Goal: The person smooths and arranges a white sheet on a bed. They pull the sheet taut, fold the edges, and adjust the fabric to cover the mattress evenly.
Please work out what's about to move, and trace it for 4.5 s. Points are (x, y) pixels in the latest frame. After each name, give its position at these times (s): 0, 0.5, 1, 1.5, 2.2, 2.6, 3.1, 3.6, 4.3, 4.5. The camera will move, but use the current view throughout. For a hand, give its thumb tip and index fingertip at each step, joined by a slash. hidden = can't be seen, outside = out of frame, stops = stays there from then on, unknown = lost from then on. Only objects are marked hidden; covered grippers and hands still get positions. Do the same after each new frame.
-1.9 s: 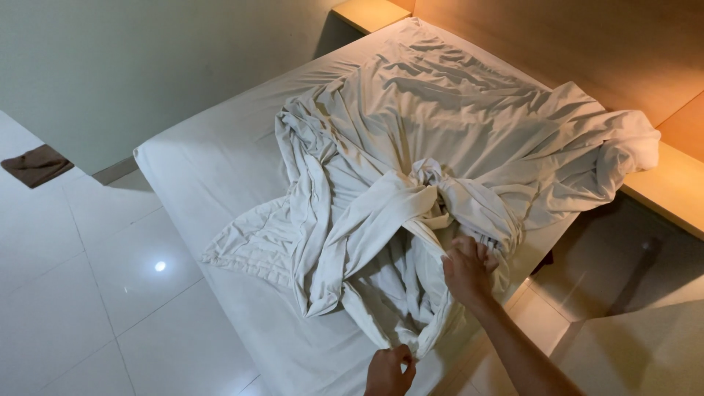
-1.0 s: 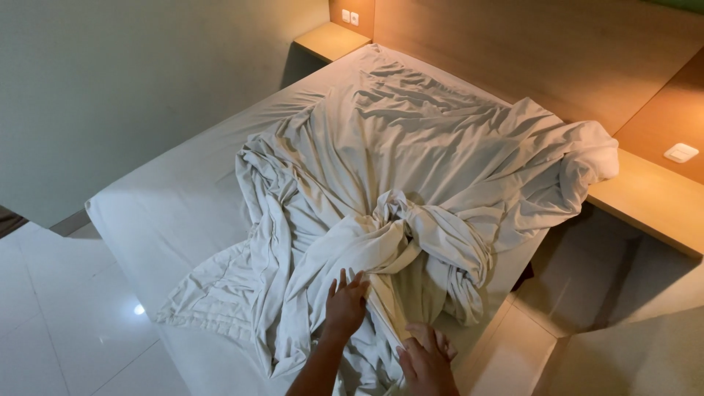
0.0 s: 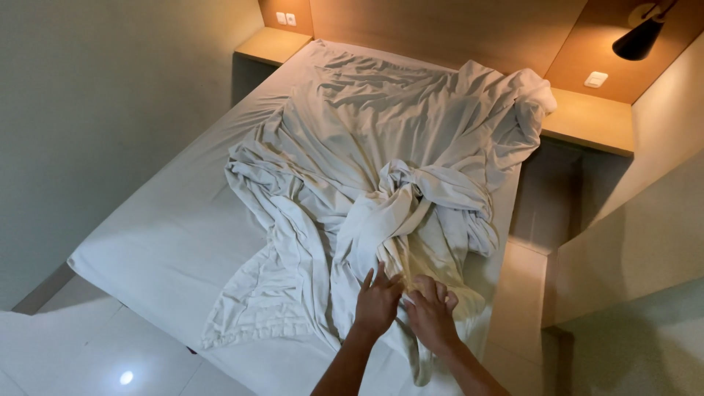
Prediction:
crumpled white top sheet: (383, 190) (383, 186) (381, 186) (378, 179) (362, 172) (309, 190) (232, 206) (209, 195) (258, 183) (264, 181)
left hand: (397, 294)/(402, 284) (393, 311)/(391, 296) (366, 341)/(352, 317) (383, 321)/(357, 285) (296, 265)/(298, 252) (207, 256)/(209, 244) (140, 231)/(141, 216) (165, 247)/(177, 234) (234, 249)/(241, 237) (223, 206)/(230, 196)
right hand: (408, 308)/(408, 297) (428, 310)/(428, 295) (451, 307)/(450, 295) (424, 317)/(423, 305) (376, 315)/(380, 297) (321, 350)/(327, 326) (276, 352)/(281, 326) (220, 263)/(221, 226) (228, 263)/(226, 230) (249, 259)/(254, 235)

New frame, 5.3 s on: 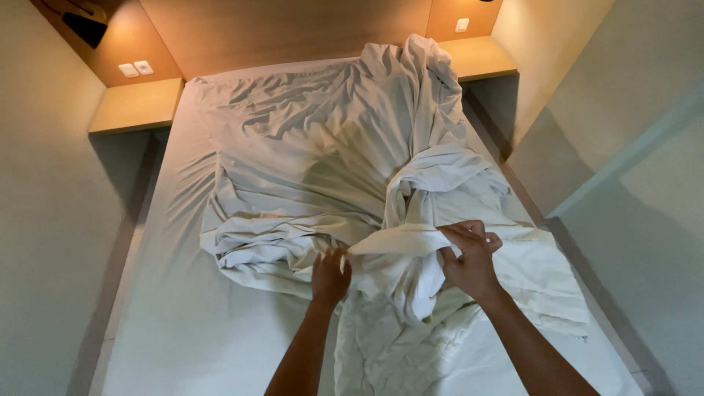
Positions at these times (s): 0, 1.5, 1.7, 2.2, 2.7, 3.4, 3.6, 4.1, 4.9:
crumpled white top sheet: (382, 198) (384, 180) (382, 172) (375, 157) (376, 156) (382, 168) (379, 170) (368, 178) (358, 171)
left hand: (348, 263)/(344, 249) (389, 249)/(371, 221) (341, 231)/(338, 212) (340, 183)/(346, 166) (348, 200)/(328, 178) (278, 205)/(277, 200) (298, 224)/(286, 207) (311, 232)/(321, 217) (272, 224)/(267, 195)
right hand: (442, 253)/(434, 231) (417, 235)/(401, 211) (415, 199)/(406, 174) (381, 212)/(386, 174) (386, 162)/(382, 143) (369, 232)/(374, 201) (347, 247)/(349, 222) (337, 231)/(332, 207) (330, 231)/(326, 217)

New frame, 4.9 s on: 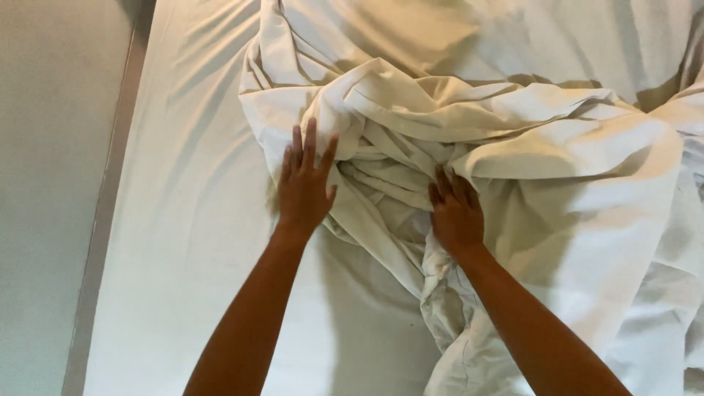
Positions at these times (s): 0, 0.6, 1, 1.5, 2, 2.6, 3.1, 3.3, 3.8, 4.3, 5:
crumpled white top sheet: (556, 126) (561, 130) (579, 151) (606, 197) (631, 209) (627, 218) (605, 203) (631, 204) (654, 208) (634, 200) (634, 200)
left hand: (333, 188)/(335, 133) (406, 281)/(378, 226) (368, 359)/(387, 338) outside outside outside outside outside outside outside (403, 304)/(406, 269)
right hand: (432, 214)/(432, 186) (464, 309)/(453, 280) outside/(514, 378) outside outside outside outside outside outside outside (440, 303)/(468, 275)

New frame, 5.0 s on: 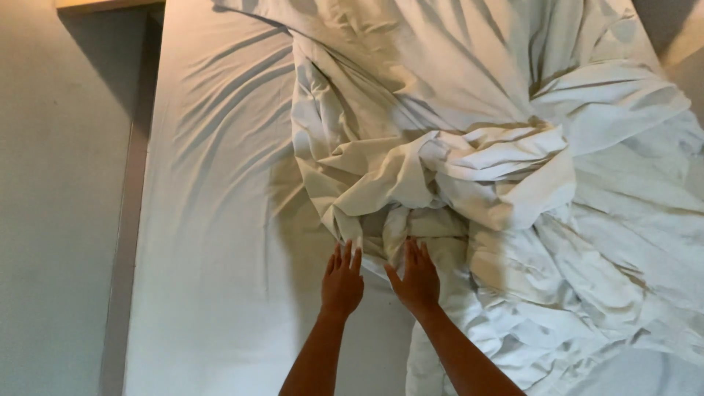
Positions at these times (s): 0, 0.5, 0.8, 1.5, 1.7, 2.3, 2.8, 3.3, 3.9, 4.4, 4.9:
crumpled white top sheet: (506, 148) (496, 155) (493, 161) (499, 218) (498, 235) (469, 281) (451, 244) (468, 184) (456, 184) (446, 199) (429, 238)
left hand: (360, 275)/(356, 246) (357, 256)/(354, 228) (361, 274)/(371, 243) (324, 359)/(335, 348) (326, 374)/(335, 363) outside outside (334, 295)/(297, 242) (291, 359)/(299, 335) unknown
right hand: (387, 266)/(406, 240) (387, 261)/(387, 234) (400, 310)/(384, 280) outside outside outside outside outside outside outside outside

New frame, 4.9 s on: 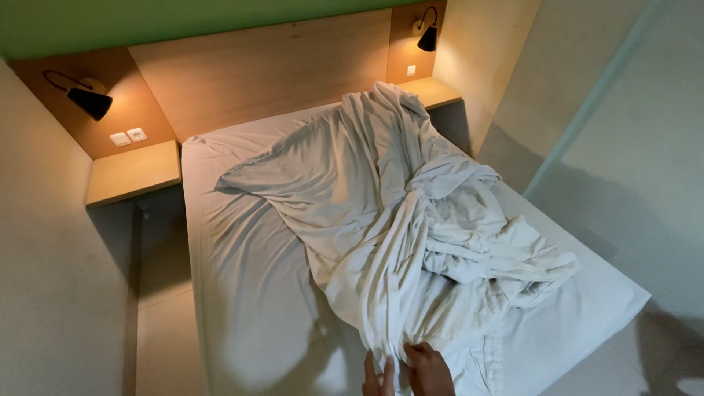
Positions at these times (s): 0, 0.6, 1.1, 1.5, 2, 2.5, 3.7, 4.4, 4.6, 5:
crumpled white top sheet: (409, 209) (415, 212) (398, 212) (403, 214) (414, 222) (402, 230) (401, 234) (395, 228) (405, 225) (426, 219)
left hand: (388, 356)/(373, 346) (373, 346)/(367, 335) (371, 363)/(365, 342) (380, 382)/(363, 362) (378, 369)/(365, 358) outside outside/(323, 370) (332, 369)/(339, 337) unknown
right hand: (409, 365)/(404, 343) (422, 364)/(415, 342) (387, 371)/(376, 349) (394, 382)/(387, 365) (403, 385)/(396, 363) (406, 363)/(392, 322) (417, 313)/(408, 290) (389, 345)/(379, 318) (426, 326)/(419, 306) (428, 332)/(418, 319)

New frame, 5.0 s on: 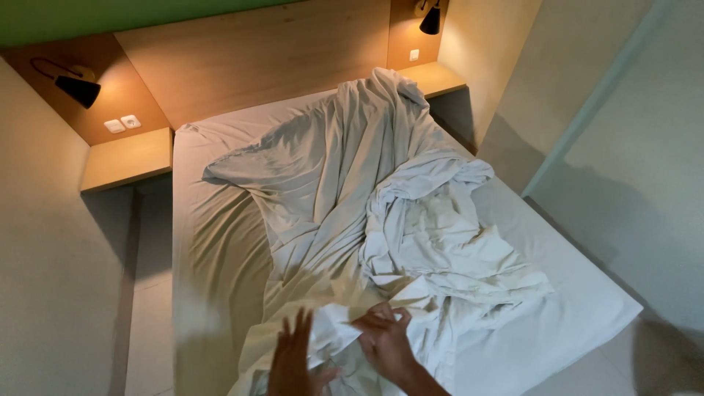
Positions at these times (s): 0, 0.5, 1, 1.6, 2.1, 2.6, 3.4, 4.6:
crumpled white top sheet: (374, 220) (401, 211) (396, 214) (384, 201) (381, 194) (377, 184) (373, 160) (369, 185)
left hand: (323, 374)/(309, 326) (372, 336)/(374, 314) (332, 337)/(328, 316) (357, 293)/(361, 268) (335, 282)/(342, 263) (345, 242)/(318, 211) (299, 196)/(290, 188) (320, 233)/(307, 213)
right hand: (365, 339)/(355, 326) (395, 349)/(390, 315) (436, 292)/(420, 267) (390, 286)/(370, 264) (382, 257)/(361, 232) (369, 205)/(353, 197) (389, 230)/(384, 216) (381, 256)/(378, 241)

